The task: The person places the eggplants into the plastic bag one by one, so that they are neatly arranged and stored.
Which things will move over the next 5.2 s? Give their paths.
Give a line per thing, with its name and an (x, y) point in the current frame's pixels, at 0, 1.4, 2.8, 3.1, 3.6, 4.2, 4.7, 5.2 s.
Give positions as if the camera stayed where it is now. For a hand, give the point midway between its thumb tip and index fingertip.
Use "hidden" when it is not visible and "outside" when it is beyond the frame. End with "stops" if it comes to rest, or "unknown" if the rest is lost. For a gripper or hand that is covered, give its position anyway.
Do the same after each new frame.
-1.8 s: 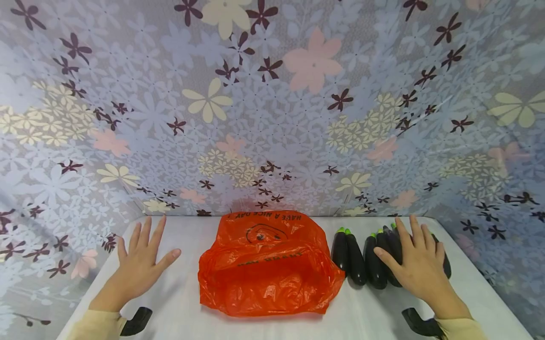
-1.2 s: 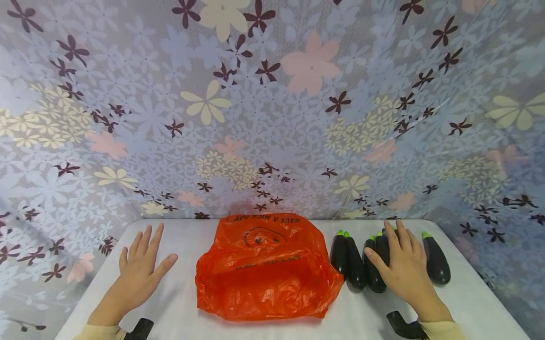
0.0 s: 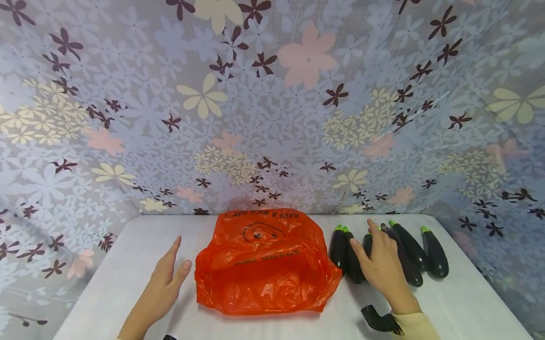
dark purple eggplant with green stem: (338, 247) (338, 247) (335, 244) (338, 238) (345, 236) (342, 236) (335, 238) (322, 243)
left hand: (195, 247) (212, 261) (214, 270) (212, 271) (207, 263) stops
right hand: (367, 228) (350, 240) (344, 240) (348, 235) (355, 233) (353, 232) (346, 234) (332, 240)

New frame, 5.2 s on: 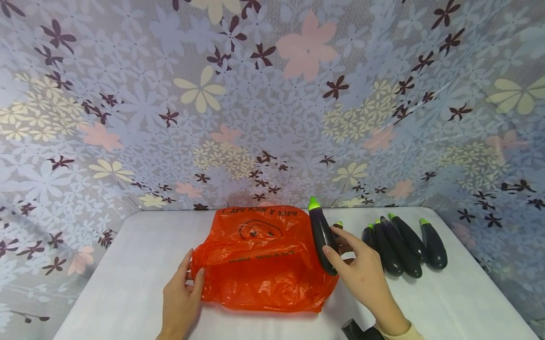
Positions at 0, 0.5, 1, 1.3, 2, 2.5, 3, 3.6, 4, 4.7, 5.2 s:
dark purple eggplant with green stem: (323, 237) (308, 250) (288, 267) (276, 280) (263, 303) (257, 306) (251, 299) (245, 287) (242, 283) (237, 282) (229, 281)
right hand: (332, 234) (318, 249) (299, 265) (287, 278) (274, 304) (268, 308) (260, 295) (253, 280) (251, 275) (248, 273) (245, 278)

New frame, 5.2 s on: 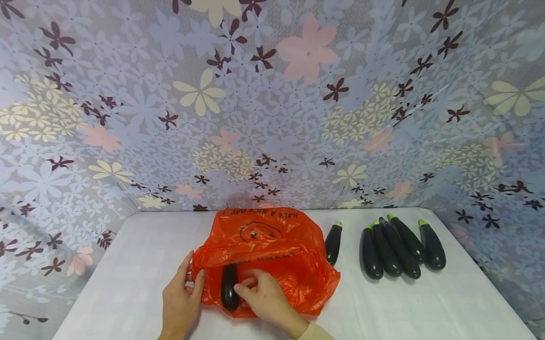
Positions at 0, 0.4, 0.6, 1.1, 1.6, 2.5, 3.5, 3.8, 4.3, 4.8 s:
right hand: (245, 279) (248, 283) (250, 284) (258, 289) (278, 269) (322, 232) (344, 221) (346, 223) (345, 231) (346, 235)

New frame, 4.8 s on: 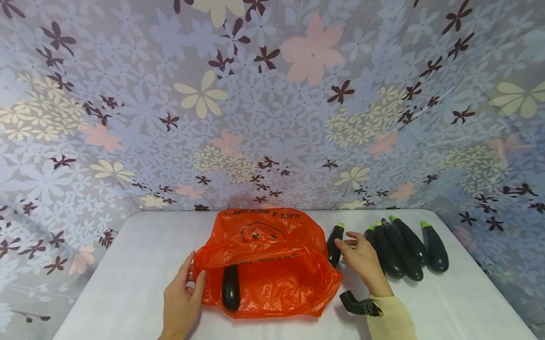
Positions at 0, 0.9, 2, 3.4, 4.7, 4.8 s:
dark purple eggplant with green stem: (335, 245) (335, 245) (338, 241) (338, 234) (333, 250) (332, 253)
right hand: (347, 236) (345, 240) (349, 236) (351, 225) (345, 239) (344, 241)

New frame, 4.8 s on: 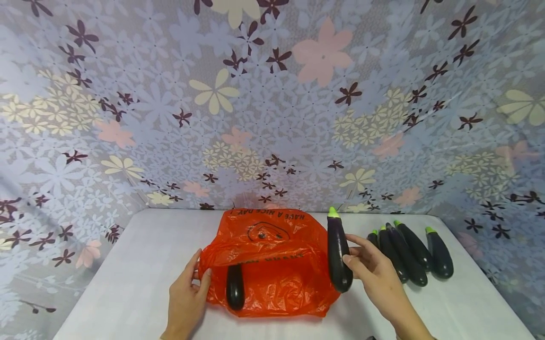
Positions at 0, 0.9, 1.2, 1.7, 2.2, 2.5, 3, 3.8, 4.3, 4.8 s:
dark purple eggplant with green stem: (338, 250) (313, 275) (299, 288) (285, 299) (273, 306) (269, 308) (265, 304) (264, 293) (259, 285) (257, 283)
right hand: (349, 241) (322, 267) (310, 278) (297, 290) (286, 304) (282, 307) (277, 301) (272, 285) (268, 276) (265, 275)

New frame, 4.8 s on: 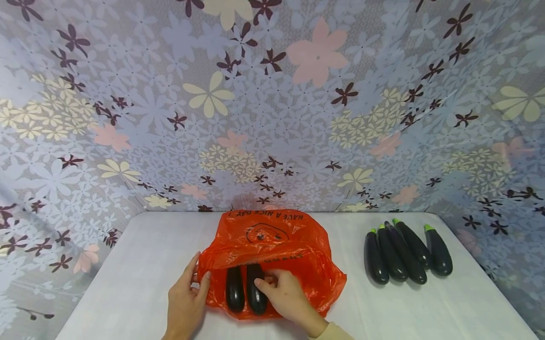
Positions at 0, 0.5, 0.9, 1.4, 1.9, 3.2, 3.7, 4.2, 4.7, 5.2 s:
right hand: (264, 277) (263, 278) (263, 278) (269, 280) (276, 290) (321, 269) (335, 258) (347, 248) (358, 240) (367, 237)

